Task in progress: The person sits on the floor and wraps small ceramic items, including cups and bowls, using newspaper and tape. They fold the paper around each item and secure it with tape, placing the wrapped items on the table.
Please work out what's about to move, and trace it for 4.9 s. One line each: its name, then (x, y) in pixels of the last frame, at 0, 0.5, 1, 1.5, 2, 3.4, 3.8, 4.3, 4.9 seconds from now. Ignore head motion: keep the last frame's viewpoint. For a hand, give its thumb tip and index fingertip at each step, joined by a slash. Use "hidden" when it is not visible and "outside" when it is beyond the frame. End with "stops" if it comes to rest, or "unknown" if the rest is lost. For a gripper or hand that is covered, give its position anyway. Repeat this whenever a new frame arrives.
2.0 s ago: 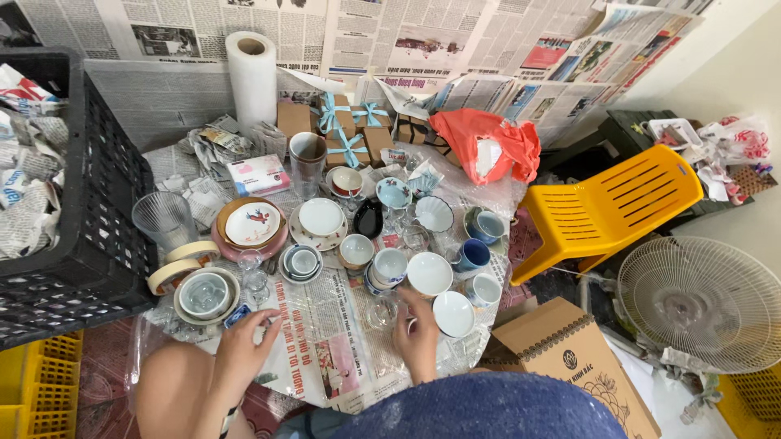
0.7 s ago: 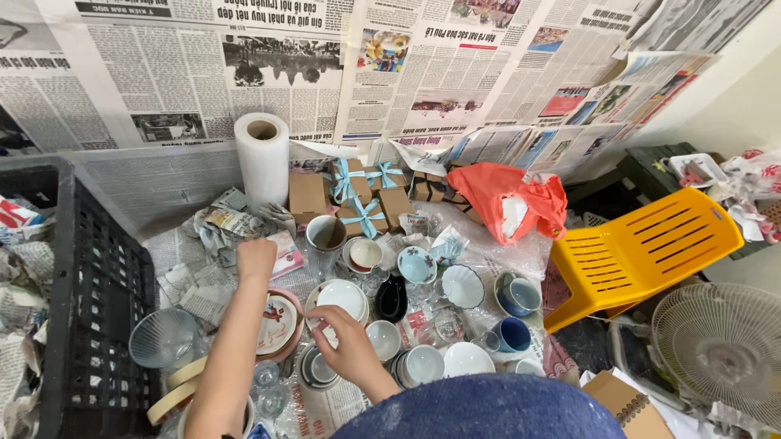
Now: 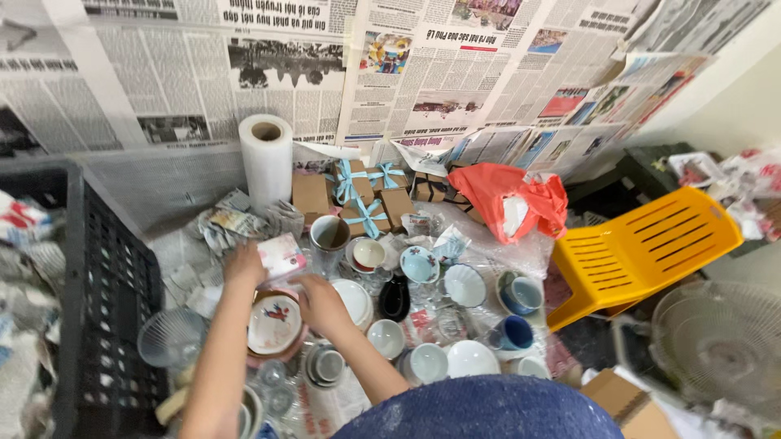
pink and white tissue pack: (279, 257) (263, 260) (262, 255) (270, 250) (259, 252) (267, 239) (255, 246) (249, 247) (257, 251)
left hand: (263, 269)/(254, 241) (250, 273)/(248, 256) (257, 278)/(246, 251) (248, 265)/(246, 251) (255, 278)/(240, 251) (250, 261)/(229, 242) (241, 269)/(218, 249) (262, 274)/(226, 245) (256, 269)/(256, 264)
right hand: (302, 294)/(292, 282) (277, 255)/(275, 256) (272, 262)/(272, 259) (267, 263)/(268, 259) (262, 267)/(263, 257) (260, 252)/(265, 249) (279, 223)/(274, 224) (264, 253)/(272, 235) (267, 259)/(268, 250)

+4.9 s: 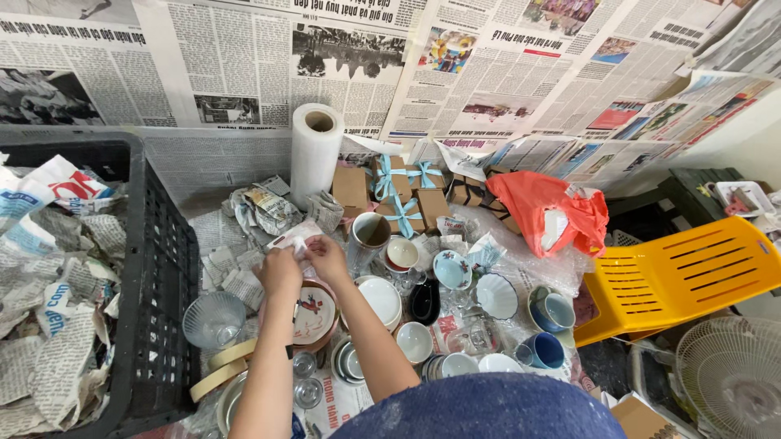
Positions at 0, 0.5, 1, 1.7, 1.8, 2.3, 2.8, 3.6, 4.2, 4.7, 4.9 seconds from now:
pink and white tissue pack: (297, 241) (307, 243) (312, 251) (321, 287) stops
white tissue sheet: (300, 245) (311, 231) (322, 235) outside outside outside outside outside outside outside outside
left hand: (292, 258)/(292, 253) (285, 252)/(281, 257) (306, 260)/(308, 239) outside/(345, 413) outside outside (267, 423)/(252, 420) outside outside outside outside
right hand: (303, 250)/(305, 241) (329, 213)/(331, 206) (332, 209)/(333, 206) outside outside outside outside outside outside outside outside

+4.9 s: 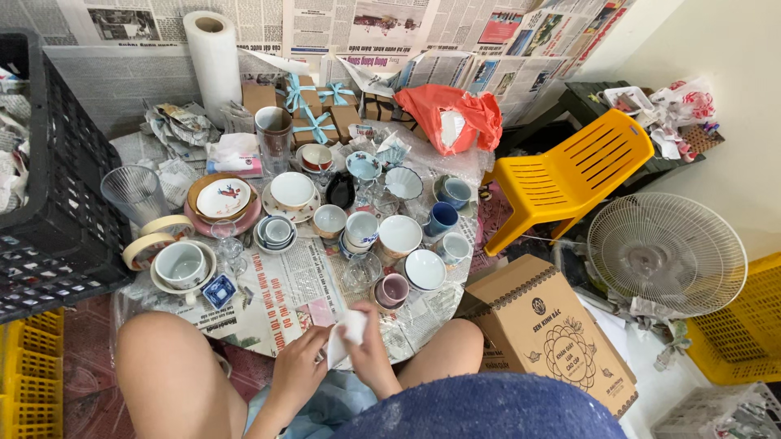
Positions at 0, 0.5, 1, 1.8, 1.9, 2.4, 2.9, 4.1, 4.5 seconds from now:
white tissue sheet: (345, 337) (321, 356) (350, 316) (332, 324) (339, 324) (344, 332) (336, 306) (320, 332) (333, 315)
small clear stemmed glass: (327, 345) (310, 317) (329, 324) (299, 304) stops
small clear stemmed glass: (232, 252) (232, 252) (232, 252) (232, 252) (232, 252) (230, 250) (284, 312) (306, 331) (309, 314)
left hand: (331, 354)/(331, 333) (308, 329)/(309, 308) (325, 339)/(321, 316) (305, 314)/(294, 286) (291, 313)/(286, 280) (239, 261)/(234, 254) (259, 314)/(256, 302) (309, 348)/(308, 341) (311, 324)/(317, 300)
right hand: (349, 324)/(355, 307) (323, 341)/(325, 315) (346, 317)/(338, 304) (336, 333)/(332, 314) (339, 332)/(336, 311) (346, 328)/(344, 314) (336, 312)/(335, 297) (314, 341)/(346, 296) (327, 319)/(339, 294)

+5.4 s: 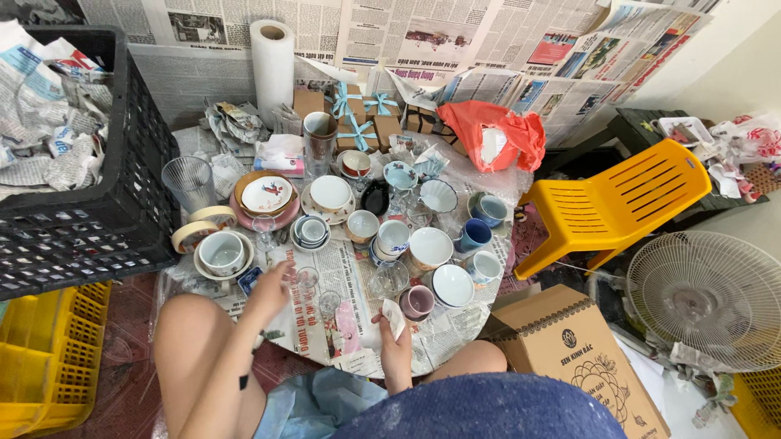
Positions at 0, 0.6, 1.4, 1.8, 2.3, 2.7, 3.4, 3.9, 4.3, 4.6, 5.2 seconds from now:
white tissue sheet: (392, 318) (391, 319) (342, 330) (374, 327) (361, 329) (344, 336) (377, 316) (352, 346) (367, 323) (363, 324) (357, 325)
small clear stemmed glass: (265, 228) (259, 230) (330, 347) (329, 343) (328, 348) (323, 343) (326, 341) (329, 346) (264, 277) (285, 261) (273, 255)
left hand: (285, 290)/(294, 261) (264, 237)/(258, 227) (342, 353)/(326, 341) (337, 350)/(335, 321) (340, 351)/(335, 331) (333, 352)/(338, 337) (332, 351)/(330, 325) (337, 355)/(336, 331) (271, 283)/(258, 263) (291, 266)/(287, 249) (266, 296)/(258, 281)
right hand: (384, 318)/(381, 312) (397, 315)/(397, 305) (341, 333)/(332, 316) (372, 326)/(363, 311) (366, 330)/(368, 314) (353, 351)/(358, 332) (390, 324)/(384, 318) (355, 337)/(353, 336) (380, 327)/(375, 324) (375, 329)/(369, 328) (371, 330)/(362, 328)

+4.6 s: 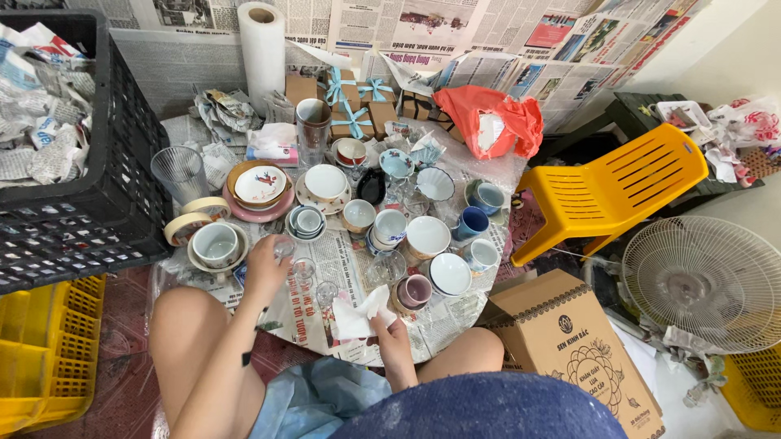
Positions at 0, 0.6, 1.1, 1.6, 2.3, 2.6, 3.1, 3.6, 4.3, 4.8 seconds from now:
white tissue sheet: (362, 313) (357, 314) (334, 322) (347, 320) (332, 323) (338, 322) (303, 260) (228, 212) stops
small blue and white square dish: (242, 276) (246, 268) (278, 297) (346, 338) (323, 334) (317, 331) (256, 285) (249, 280) (279, 287) (278, 286)
left hand: (289, 256)/(285, 240) (265, 287)/(256, 272) (279, 305)/(270, 295) (333, 355)/(331, 317) (321, 349)/(323, 307) (318, 345)/(320, 308) (273, 305)/(252, 284) (266, 295)/(245, 279) (287, 302)/(273, 282) (306, 302)/(309, 250)
right hand: (374, 319)/(369, 317) (370, 319)/(362, 317) (353, 326)/(349, 317) (345, 332)/(336, 328) (326, 348)/(329, 329) (324, 335)/(328, 321) (295, 267)/(296, 254) (247, 220)/(245, 213) (314, 235)/(297, 225) (312, 304)/(327, 273)

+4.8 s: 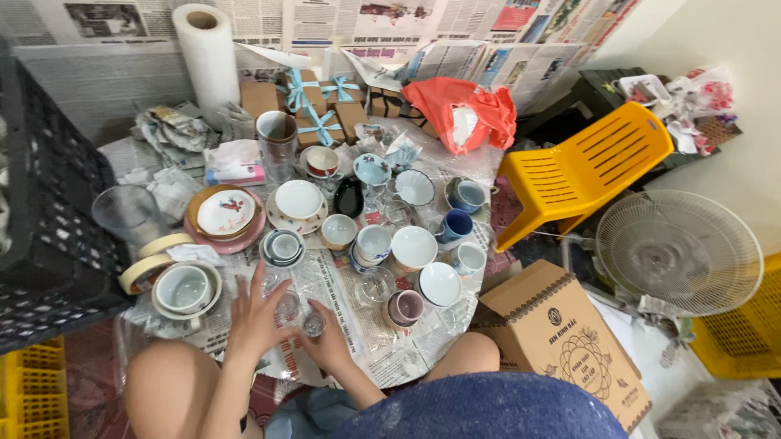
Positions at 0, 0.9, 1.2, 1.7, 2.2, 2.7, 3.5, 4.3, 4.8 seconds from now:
small clear stemmed glass: (314, 324) (281, 290) (279, 300) hidden hidden hidden hidden hidden hidden
small clear stemmed glass: (287, 309) (256, 288) (252, 296) hidden hidden hidden hidden hidden hidden
small clear stemmed glass: (270, 283) (229, 271) hidden hidden hidden hidden hidden hidden hidden
crumpled newspaper sheet with red SAIGON headline: hidden hidden hidden hidden (351, 321) (346, 310) (275, 365) (322, 367) (317, 381)
left hand: (291, 335)/(288, 279) (266, 297)/(246, 277) (261, 307)/(245, 275) (290, 349)/(287, 334) (339, 358)/(336, 357) (342, 358)/(328, 320) (241, 344)/(265, 335) (287, 365)/(271, 338) (292, 318)/(277, 281)
right hand: (297, 336)/(310, 300) (272, 302)/(278, 286) (279, 321)/(292, 282) (409, 285)/(407, 272) (358, 321)/(361, 298) (360, 309)/(361, 299) (277, 380)/(262, 355) (318, 370)/(315, 333) (302, 399)/(314, 338)

